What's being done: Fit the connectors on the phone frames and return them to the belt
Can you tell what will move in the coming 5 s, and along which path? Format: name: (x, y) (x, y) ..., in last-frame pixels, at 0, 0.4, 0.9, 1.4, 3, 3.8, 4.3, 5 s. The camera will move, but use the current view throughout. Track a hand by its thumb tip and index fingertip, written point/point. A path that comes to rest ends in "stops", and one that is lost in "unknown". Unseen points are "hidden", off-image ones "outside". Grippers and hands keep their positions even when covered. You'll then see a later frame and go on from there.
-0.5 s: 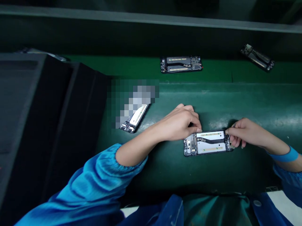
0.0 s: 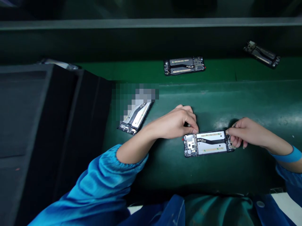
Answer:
phone frame with black flex cable: (209, 143) (211, 144) (214, 145) (222, 153) hidden (273, 53) stops
phone frame with black flex cable: (184, 65) (184, 65) (184, 65) (184, 65) (214, 63) (217, 142) (214, 144) (206, 140)
left hand: (197, 132)/(197, 135) (200, 131)/(200, 134) (206, 128)/(207, 133) (219, 129)/(217, 128) (202, 75)/(198, 48) (219, 134)/(217, 120) (223, 136)/(218, 137) (224, 137)/(219, 138)

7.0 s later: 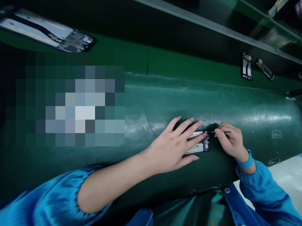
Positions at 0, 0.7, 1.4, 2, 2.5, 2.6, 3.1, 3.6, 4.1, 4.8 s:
phone frame with black flex cable: (185, 144) (187, 146) (183, 149) (183, 147) (185, 149) (185, 149) (184, 149) (195, 153) (202, 152) (212, 71)
phone frame with black flex cable: (47, 30) (47, 30) (47, 30) (47, 30) (47, 30) (47, 30) (47, 30) (47, 30) (47, 30) (132, 50)
left hand: (198, 157)/(206, 136) (198, 154)/(203, 135) (171, 131)/(175, 135) (172, 132)/(176, 138) (174, 131)/(178, 138) (177, 130)/(182, 137) (200, 127)/(202, 130) (203, 129)/(204, 129) (207, 128)/(206, 131) (129, 42)/(100, 36)
right hand: (216, 131)/(219, 143) (207, 126)/(213, 138) (206, 134)/(209, 143) (204, 135)/(209, 144) (204, 135)/(209, 142) (204, 135)/(209, 142) (205, 134)/(208, 141) (217, 127)/(212, 130) (216, 127)/(216, 136) (218, 83)/(221, 87)

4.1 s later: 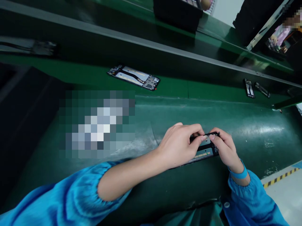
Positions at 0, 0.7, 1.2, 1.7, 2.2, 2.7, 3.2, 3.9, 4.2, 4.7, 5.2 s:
phone frame with black flex cable: (197, 149) (206, 91) (215, 75) stops
phone frame with black flex cable: (134, 77) (146, 81) (156, 86) (194, 129) (184, 156) (181, 154) (180, 153) (179, 159) (179, 159) (179, 153) (180, 152)
left hand: (203, 136)/(202, 140) (143, 75)/(122, 72) (154, 89)/(141, 93) (195, 135)/(198, 121) (197, 137)/(193, 139) (194, 143)/(191, 146) (194, 144)/(191, 148) (194, 140)/(193, 144) (195, 137)/(194, 140) (196, 165)/(198, 145) (195, 165)/(199, 143)
right hand: (211, 135)/(211, 144) (212, 100)/(214, 103) (211, 104)/(209, 102) (213, 107)/(209, 109) (199, 147)/(207, 150) (202, 147)/(205, 155) (199, 145)/(205, 152) (198, 145)/(204, 150) (199, 145)/(206, 151) (205, 149)/(203, 152) (204, 139)/(205, 146)

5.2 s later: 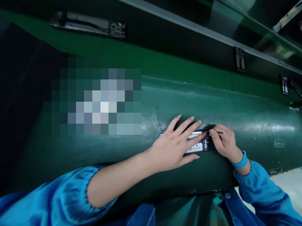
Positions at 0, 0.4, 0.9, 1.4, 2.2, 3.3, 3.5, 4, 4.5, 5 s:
phone frame with black flex cable: (185, 143) (185, 144) (185, 144) (182, 147) (184, 147) (190, 147) (188, 148) (198, 147) (224, 151) (230, 80)
phone frame with black flex cable: (89, 24) (89, 24) (89, 24) (89, 24) (89, 24) (89, 24) (89, 24) (89, 24) (89, 24) (158, 46)
thin metal tweezers: (215, 132) (215, 125) (211, 128) hidden hidden hidden hidden hidden hidden hidden
left hand: (199, 156)/(205, 135) (197, 154)/(202, 135) (199, 155)/(204, 137) (174, 129)/(175, 133) (192, 127)/(193, 133) (193, 128)/(194, 132) (201, 125)/(201, 131) (201, 129)/(199, 130) (210, 130)/(210, 132) (157, 60)/(148, 33)
right hand: (211, 131)/(210, 138) (212, 123)/(212, 134) (206, 133)/(211, 142) (206, 134)/(209, 144) (206, 134)/(208, 143) (205, 134)/(207, 143) (205, 133)/(207, 142) (218, 126)/(210, 125) (218, 128)/(217, 136) (226, 83)/(225, 88)

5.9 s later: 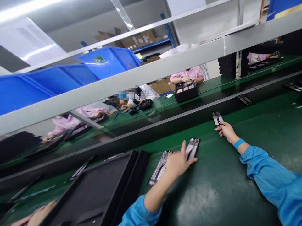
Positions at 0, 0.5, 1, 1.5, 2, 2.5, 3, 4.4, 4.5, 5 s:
phone frame with black flex cable: (218, 119) (208, 121) stops
phone frame with black flex cable: (191, 151) (212, 181) (210, 181) (213, 182) (207, 183) (200, 177) (199, 176) (196, 175) (196, 175) (200, 177)
left hand: (195, 156)/(183, 142) (213, 176)/(211, 164) (213, 173)/(210, 164) (221, 172)/(218, 165) (219, 171)/(217, 171) (213, 168)/(214, 172) (213, 169)/(214, 174) (212, 165)/(214, 161) (213, 172)/(215, 166) (220, 189)/(217, 169)
right hand: (219, 127)/(219, 123) (223, 141)/(222, 141) (219, 171)/(222, 166) (230, 178)/(240, 176) (225, 179)/(234, 178) (222, 174)/(228, 180) (219, 172)/(225, 179) (217, 162)/(220, 174) (217, 162)/(216, 168) (219, 162)/(222, 168)

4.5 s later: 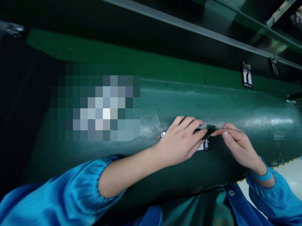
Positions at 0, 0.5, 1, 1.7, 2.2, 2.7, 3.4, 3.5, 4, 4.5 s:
thin metal tweezers: (224, 130) (216, 131) (216, 132) (216, 131) hidden hidden hidden hidden hidden hidden
left hand: (204, 138)/(206, 131) (204, 154)/(205, 134) (204, 153)/(205, 133) (203, 152)/(204, 133) (204, 150)/(204, 134) (188, 128)/(187, 125) (175, 129)/(176, 134) (175, 129)/(177, 134) (189, 126)/(194, 132) (197, 128)/(198, 131)
right hand: (221, 133)/(211, 137) (215, 130)/(213, 135) (214, 130)/(212, 135) (214, 128)/(212, 136) (207, 133)/(213, 141) (206, 132)/(210, 141) (204, 134)/(209, 141) (205, 134)/(210, 141) stops

